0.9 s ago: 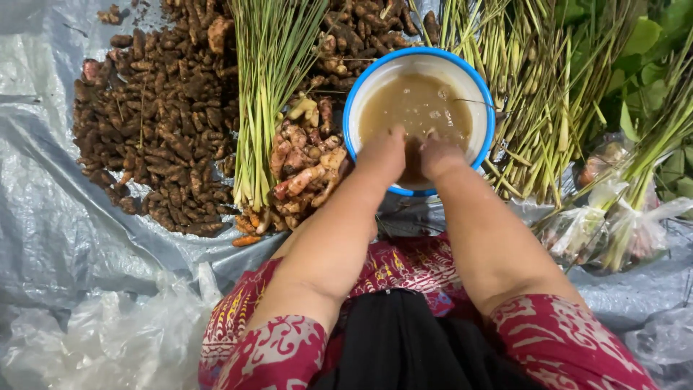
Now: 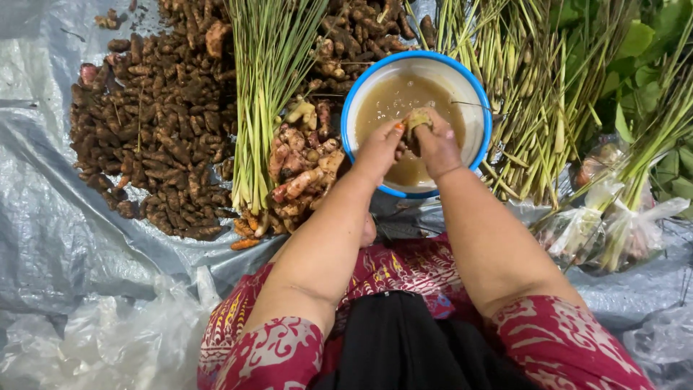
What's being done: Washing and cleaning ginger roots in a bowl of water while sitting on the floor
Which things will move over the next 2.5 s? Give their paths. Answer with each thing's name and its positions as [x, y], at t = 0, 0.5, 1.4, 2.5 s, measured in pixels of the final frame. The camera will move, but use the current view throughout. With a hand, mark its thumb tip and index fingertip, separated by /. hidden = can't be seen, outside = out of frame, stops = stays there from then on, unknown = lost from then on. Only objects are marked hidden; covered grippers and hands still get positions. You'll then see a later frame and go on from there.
left hand: [399, 126]/[404, 121] [403, 131]/[403, 122] [398, 147]/[394, 134] [404, 143]/[412, 128]
right hand: [415, 124]/[410, 112] [413, 126]/[411, 120] [423, 130]/[422, 128] [426, 117]/[423, 124]

